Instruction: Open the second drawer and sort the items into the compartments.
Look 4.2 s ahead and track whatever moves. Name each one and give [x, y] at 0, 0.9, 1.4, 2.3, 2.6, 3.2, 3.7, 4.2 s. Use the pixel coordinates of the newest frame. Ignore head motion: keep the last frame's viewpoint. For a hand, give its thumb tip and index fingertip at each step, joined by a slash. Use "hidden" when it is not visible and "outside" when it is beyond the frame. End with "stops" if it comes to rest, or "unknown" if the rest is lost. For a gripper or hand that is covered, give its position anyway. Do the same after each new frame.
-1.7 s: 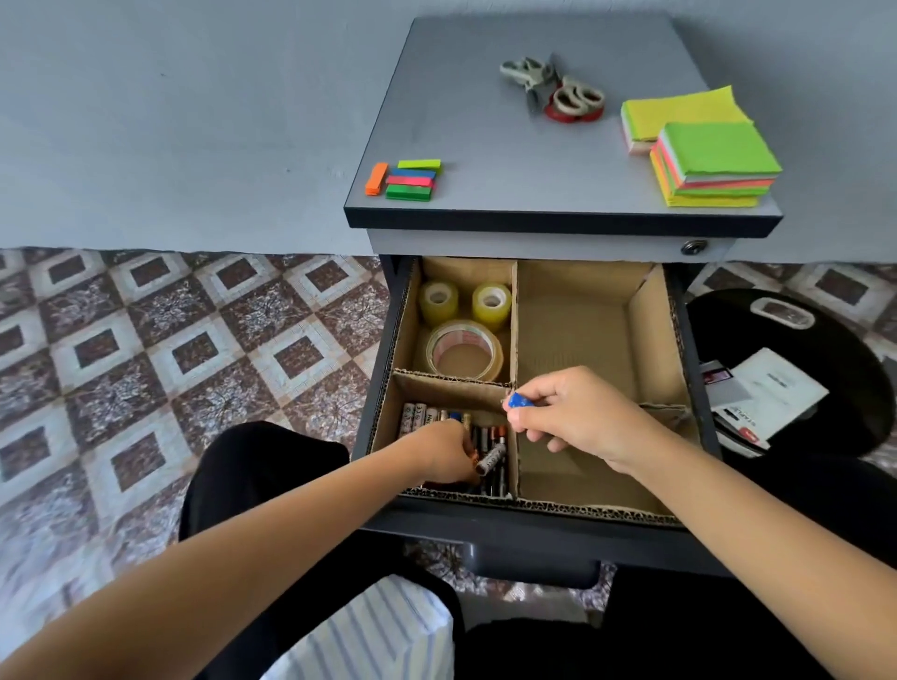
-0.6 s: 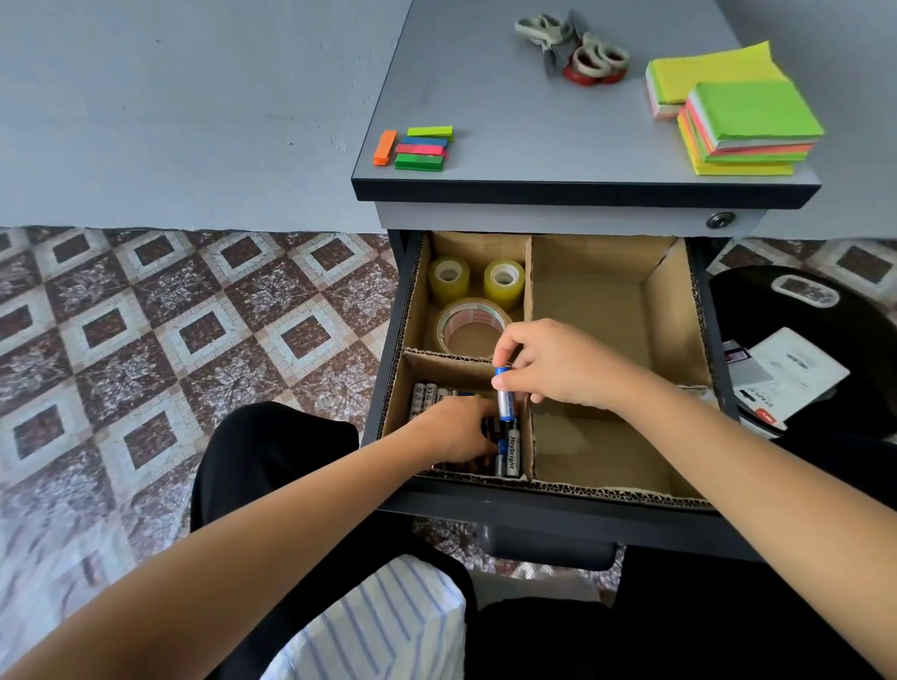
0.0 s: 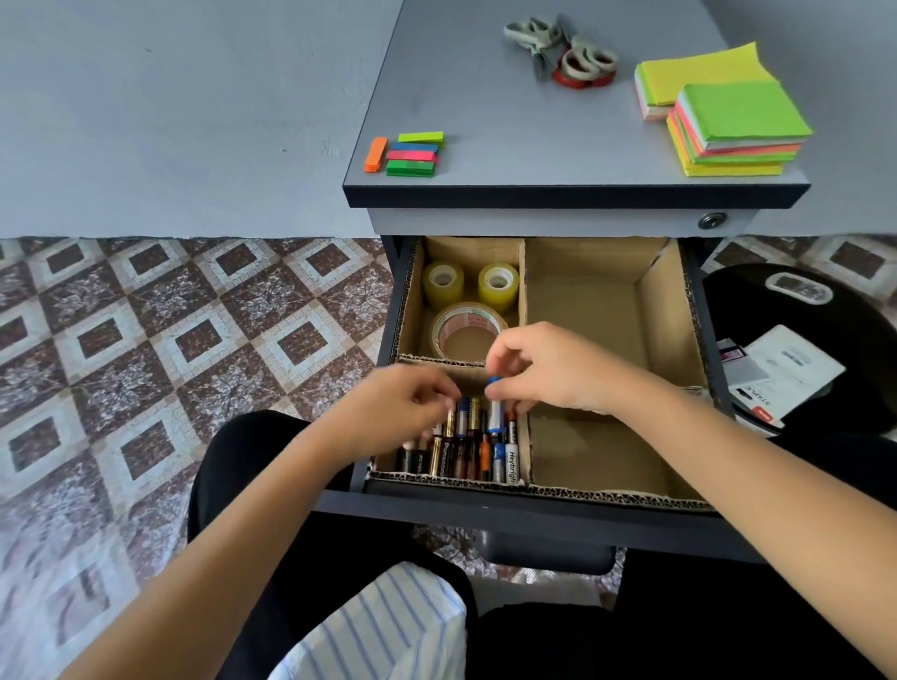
blue and silver battery: [495, 409] [474, 461] stops
white-handled scissors: [584, 56] [584, 56] [584, 56] [583, 48] [577, 66] outside [714, 281] hidden
white-handled scissors: [534, 36] [534, 36] [534, 36] [542, 25] [541, 29] outside [559, 168] [564, 282]
left hand: [451, 400]/[464, 395] [411, 327]/[386, 298] [411, 326]/[383, 293] [537, 43]/[534, 49] [541, 60]/[537, 64] [550, 41]/[547, 28] [532, 221]/[534, 224] [544, 315]/[545, 317]
right hand: [483, 392]/[486, 378] [473, 442]/[470, 436] [464, 413]/[454, 397] [592, 37]/[617, 32] [576, 50]/[596, 50] outside [704, 285]/[709, 271] [612, 374]/[601, 376]

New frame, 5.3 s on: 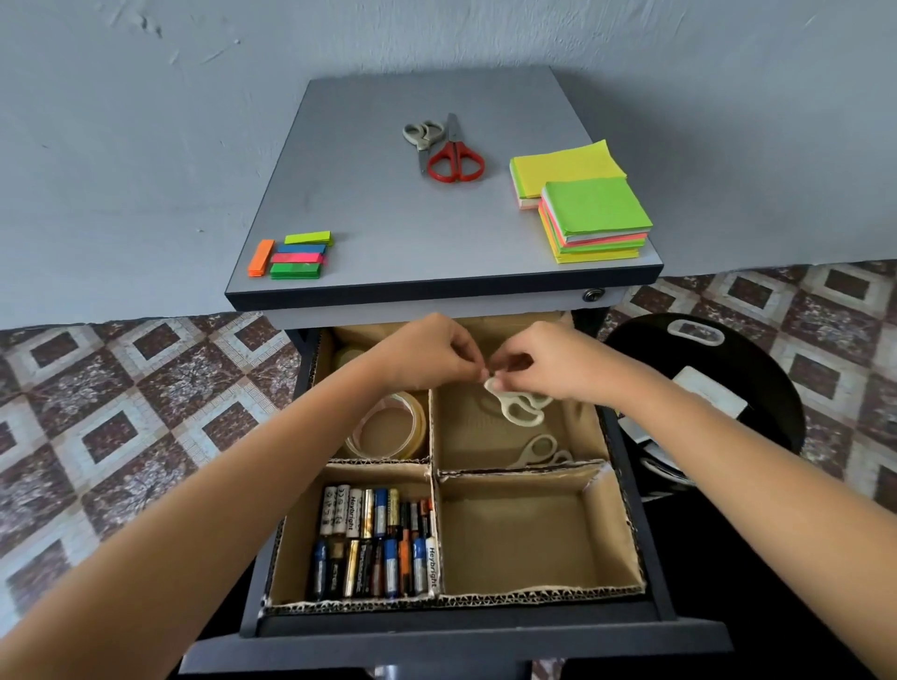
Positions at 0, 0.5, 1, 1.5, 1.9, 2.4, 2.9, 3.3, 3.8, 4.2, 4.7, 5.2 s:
white-handled scissors: [510, 397] [491, 417] [485, 439] [483, 446] [484, 454] [482, 452] [480, 446] stops
white-handled scissors: [423, 142] [423, 142] [423, 142] [423, 142] [423, 142] [423, 142] [423, 142] [423, 142] [423, 142] [423, 142] [424, 130] [395, 119]
red-handled scissors: [455, 154] [455, 154] [455, 154] [455, 154] [455, 154] [455, 154] [455, 154] [455, 154] [455, 154] [455, 154] [455, 165] [456, 118]
left hand: [490, 370]/[488, 375] [319, 401]/[293, 367] [309, 406]/[293, 377] [308, 408]/[293, 381] [308, 406]/[293, 378] [308, 405]/[292, 379] [308, 404]/[291, 377] [308, 406]/[292, 380] [335, 227]/[327, 192] [405, 113]/[396, 120] [412, 157]/[407, 154] [395, 142]/[393, 136]
right hand: [486, 383]/[491, 375] [496, 397]/[504, 357] [506, 421]/[518, 420] [504, 435]/[489, 434] [503, 436]/[487, 443] [503, 457]/[486, 438] [501, 444]/[484, 432] [497, 436]/[482, 421] [479, 263]/[472, 255] [452, 122]/[454, 120] [444, 140]/[460, 133] [445, 108]/[451, 103]

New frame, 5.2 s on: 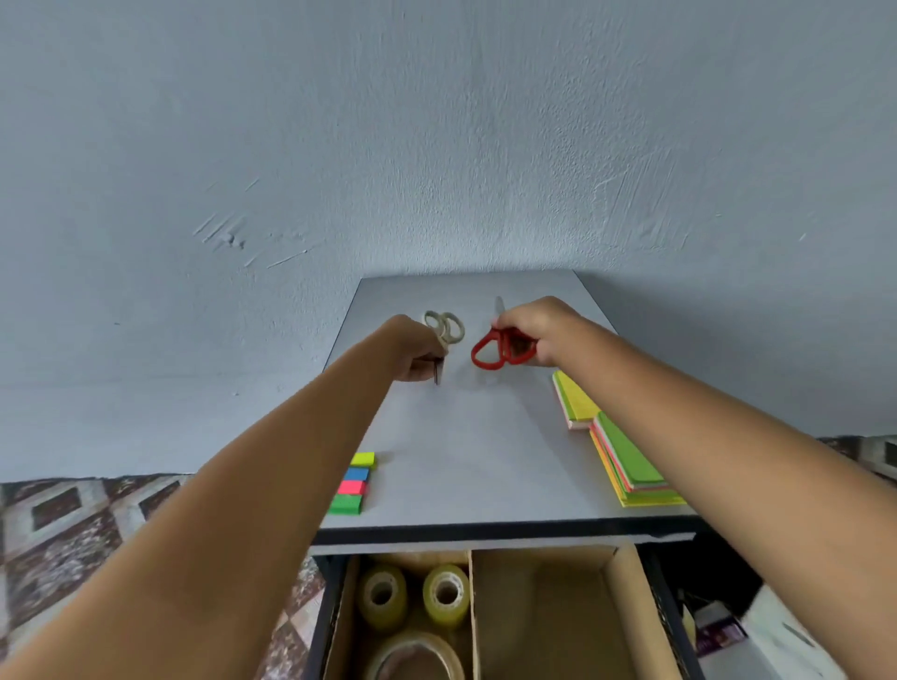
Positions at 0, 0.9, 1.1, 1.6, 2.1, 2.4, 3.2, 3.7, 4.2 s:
white-handled scissors: [443, 335] outside outside [416, 664] [424, 656] [493, 636] outside [517, 625] [511, 616]
red-handled scissors: [502, 341] outside [590, 659] [532, 662] [540, 658] [560, 649] stops
left hand: [442, 356]/[441, 354] outside outside outside outside/[420, 669] [481, 668]/[481, 635] [511, 647]/[519, 606] [320, 677]/[294, 621] [325, 675]/[309, 628]
right hand: [490, 329]/[498, 329] outside [581, 638]/[559, 647] [555, 608]/[543, 618] [551, 618]/[537, 608] [528, 617]/[512, 624] outside [510, 624]/[524, 631] [536, 601]/[540, 608]

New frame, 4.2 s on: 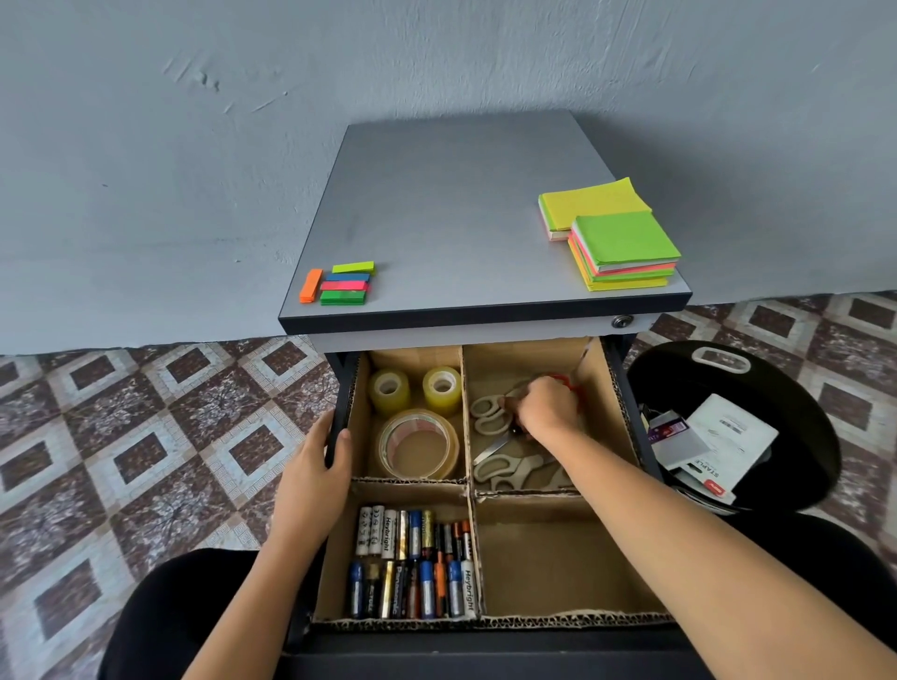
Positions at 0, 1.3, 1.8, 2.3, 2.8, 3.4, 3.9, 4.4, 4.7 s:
yellow sticky note pad: [591, 202] [591, 202] [591, 202] [599, 201] [592, 162] [586, 182] [589, 529] [671, 483] [678, 468]
pale pink note pad: hidden hidden hidden hidden hidden hidden [596, 639] [578, 591] [594, 582]
lime green sticky note pad: hidden hidden hidden hidden hidden [499, 202] [512, 525] [592, 481] [598, 462]
left hand: [348, 429]/[331, 406] [349, 427]/[331, 400] [534, 223]/[536, 205] [542, 201]/[551, 199] [552, 171]/[563, 159] [511, 210]/[530, 211] [508, 532]/[530, 525] [515, 543]/[526, 533] [540, 555]/[546, 542]
right hand: [517, 398]/[520, 404] [518, 392]/[520, 396] [640, 203]/[635, 216] [638, 206]/[648, 205] [624, 185]/[638, 181] [622, 187]/[620, 193] [623, 539]/[599, 530] [709, 492]/[684, 474] [716, 477]/[697, 463]

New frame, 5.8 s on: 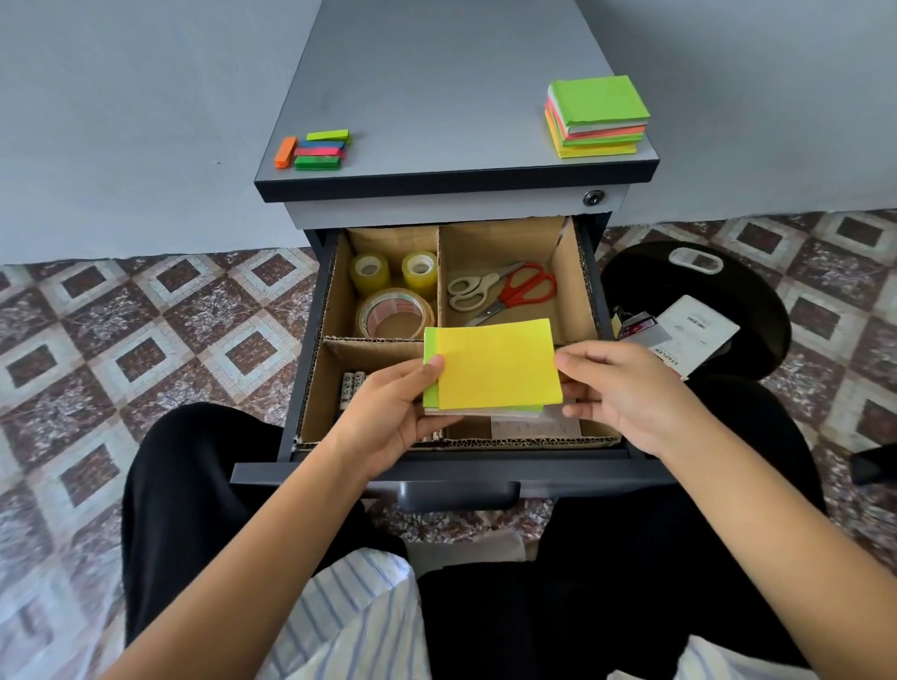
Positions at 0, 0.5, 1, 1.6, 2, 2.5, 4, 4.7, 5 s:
yellow sticky note pad: [496, 365] [546, 391] [493, 414] [499, 426] [499, 426] [499, 426] [499, 426] hidden hidden
lime green sticky note pad: [432, 370] [389, 337] [397, 342] [484, 348] [532, 352] [589, 343] [518, 378] [488, 406] [495, 408]
pale pink note pad: hidden hidden hidden hidden [516, 411] [553, 419] hidden hidden hidden
cream lined note pad: hidden [400, 376] [409, 381] [492, 403] [540, 405] hidden [415, 354] [407, 349] [451, 358]
left hand: [440, 359]/[460, 366] [355, 342]/[367, 350] [364, 349]/[378, 353] [438, 356]/[469, 356] [474, 383]/[496, 386] [501, 405]/[525, 398] [383, 349]/[398, 346] [370, 345]/[388, 342] [415, 350]/[434, 347]
right hand: [553, 360]/[544, 362] [584, 385]/[587, 381] [524, 413]/[545, 421] [517, 355]/[516, 365] [567, 361]/[563, 354] [606, 349]/[605, 346] [574, 407]/[572, 399] [540, 417]/[546, 425] [540, 398]/[539, 406]

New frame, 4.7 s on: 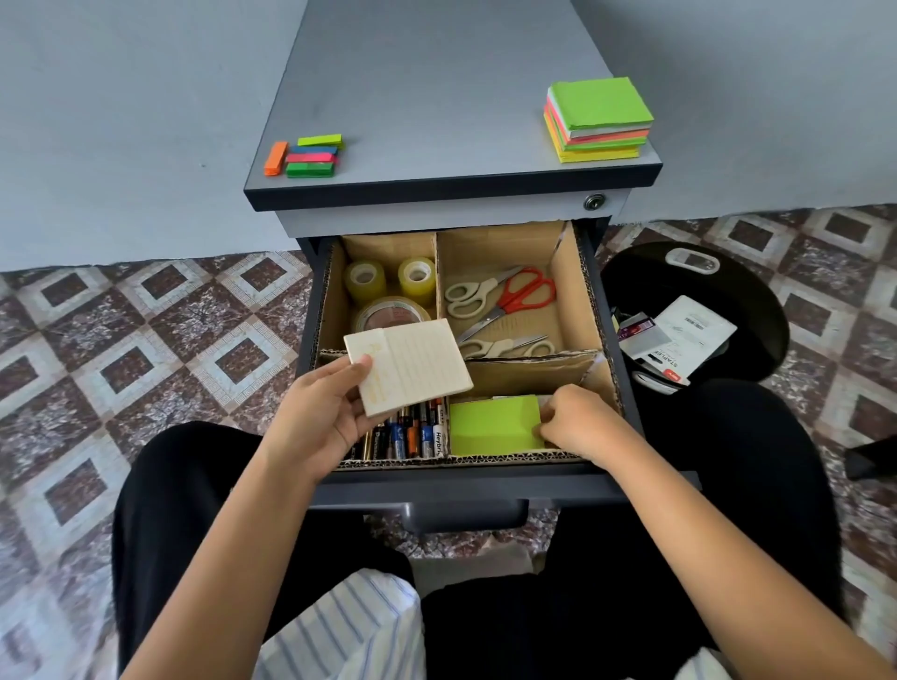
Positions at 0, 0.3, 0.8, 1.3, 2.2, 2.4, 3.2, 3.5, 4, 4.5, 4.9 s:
lime green sticky note pad: [496, 425] [503, 428] [524, 403] stops
cream lined note pad: [408, 365] [454, 373] [524, 398] [440, 358] [540, 422] [545, 422] stops
green-topped multicolor sticky note stack: [598, 111] [598, 111] [598, 111] [598, 111] [598, 111] [598, 111] [598, 111] [599, 113] [586, 101] [587, 66] [574, 187]
left hand: [369, 360]/[387, 356] [416, 365]/[436, 361] [490, 383]/[505, 379] [401, 348]/[421, 346] [512, 400]/[502, 395] [510, 400]/[504, 399] [527, 117]/[544, 111] [557, 110]/[571, 105] [541, 121]/[551, 115] [553, 74]/[558, 69] [535, 192]/[550, 190]
right hand: [543, 427]/[549, 435] [543, 408]/[542, 415] [595, 372]/[572, 363] [545, 412]/[537, 427] [608, 346]/[610, 310] [609, 345]/[610, 311] [671, 74]/[667, 69] [626, 89]/[644, 110] [604, 82]/[633, 80] [615, 65]/[636, 65] [602, 171]/[606, 169]

